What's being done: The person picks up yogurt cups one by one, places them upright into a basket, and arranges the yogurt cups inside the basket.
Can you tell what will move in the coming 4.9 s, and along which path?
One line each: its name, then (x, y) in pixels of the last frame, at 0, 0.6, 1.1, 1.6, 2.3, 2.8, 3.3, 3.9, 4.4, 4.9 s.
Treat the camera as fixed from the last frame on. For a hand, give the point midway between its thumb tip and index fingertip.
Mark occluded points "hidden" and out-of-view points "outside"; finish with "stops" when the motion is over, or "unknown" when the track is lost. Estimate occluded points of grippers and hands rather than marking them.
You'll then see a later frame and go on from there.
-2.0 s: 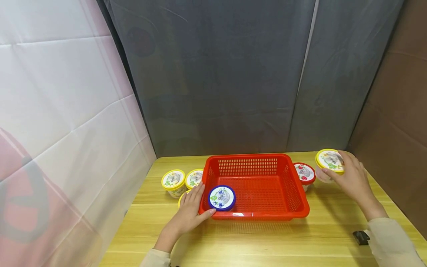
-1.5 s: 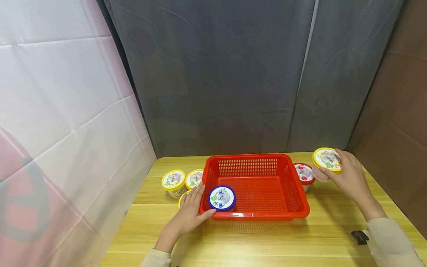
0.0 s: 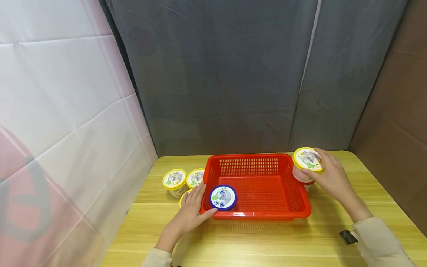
yogurt cup with yellow-rimmed lid: (307, 162) (302, 162) (296, 161) (289, 163) (281, 165) (275, 169) (270, 171) (265, 176) (261, 179) (258, 184)
right hand: (298, 159) (293, 159) (287, 159) (280, 160) (272, 163) (266, 165) (261, 169) (256, 174) (252, 177) (248, 181)

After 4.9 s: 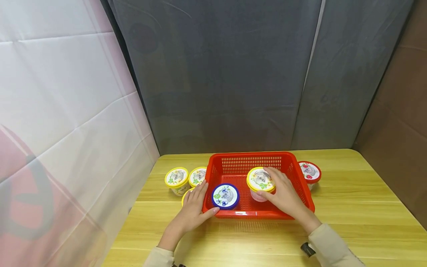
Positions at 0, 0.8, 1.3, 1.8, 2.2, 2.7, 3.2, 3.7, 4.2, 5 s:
yogurt cup with yellow-rimmed lid: (261, 182) (257, 187) (256, 190) (256, 192) (255, 193) stops
right hand: (251, 180) (246, 184) (246, 187) (245, 189) (245, 190) stops

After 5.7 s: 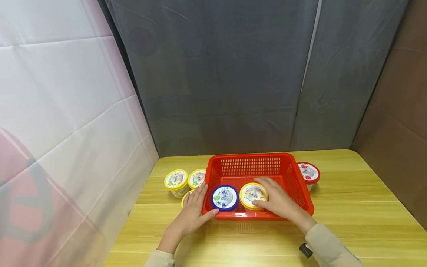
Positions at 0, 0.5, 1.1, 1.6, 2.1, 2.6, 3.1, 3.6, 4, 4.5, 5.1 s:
right hand: (243, 190) (255, 179) (267, 171) (275, 167) (285, 166) (292, 164) (297, 165) (299, 167) (300, 168) stops

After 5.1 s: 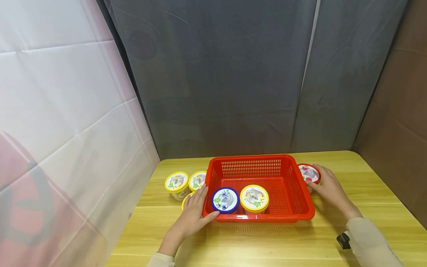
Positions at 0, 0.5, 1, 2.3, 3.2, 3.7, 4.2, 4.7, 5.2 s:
yogurt cup with red-rimmed lid: (308, 177) (307, 177) (307, 176) (311, 176) (316, 173) (318, 170) (319, 168) (319, 165) (319, 162)
right hand: (299, 172) (298, 173) (297, 173) (301, 171) (306, 168) (308, 166) (309, 162) (310, 159) (309, 157)

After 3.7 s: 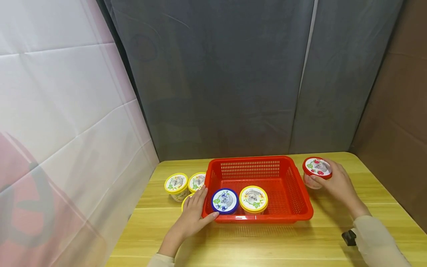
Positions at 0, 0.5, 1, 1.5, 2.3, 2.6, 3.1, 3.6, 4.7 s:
yogurt cup with red-rimmed lid: (316, 171) (317, 167) (317, 165) (317, 162) (313, 160) (313, 159) (308, 159) (304, 161) (296, 164)
right hand: (307, 167) (307, 163) (308, 160) (308, 158) (305, 156) (304, 156) (300, 156) (296, 157) (289, 161)

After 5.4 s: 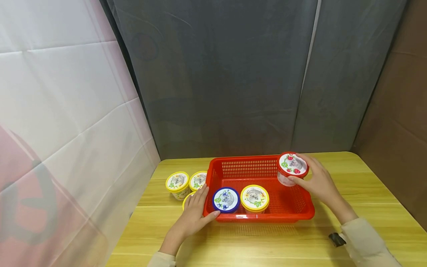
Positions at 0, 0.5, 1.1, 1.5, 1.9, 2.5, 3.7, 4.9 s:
yogurt cup with red-rimmed lid: (292, 168) (290, 174) (288, 181) (287, 185) (286, 189) (285, 193) (284, 196) (284, 198)
right hand: (283, 166) (280, 172) (277, 179) (274, 183) (273, 187) (273, 191) (273, 194) (273, 195)

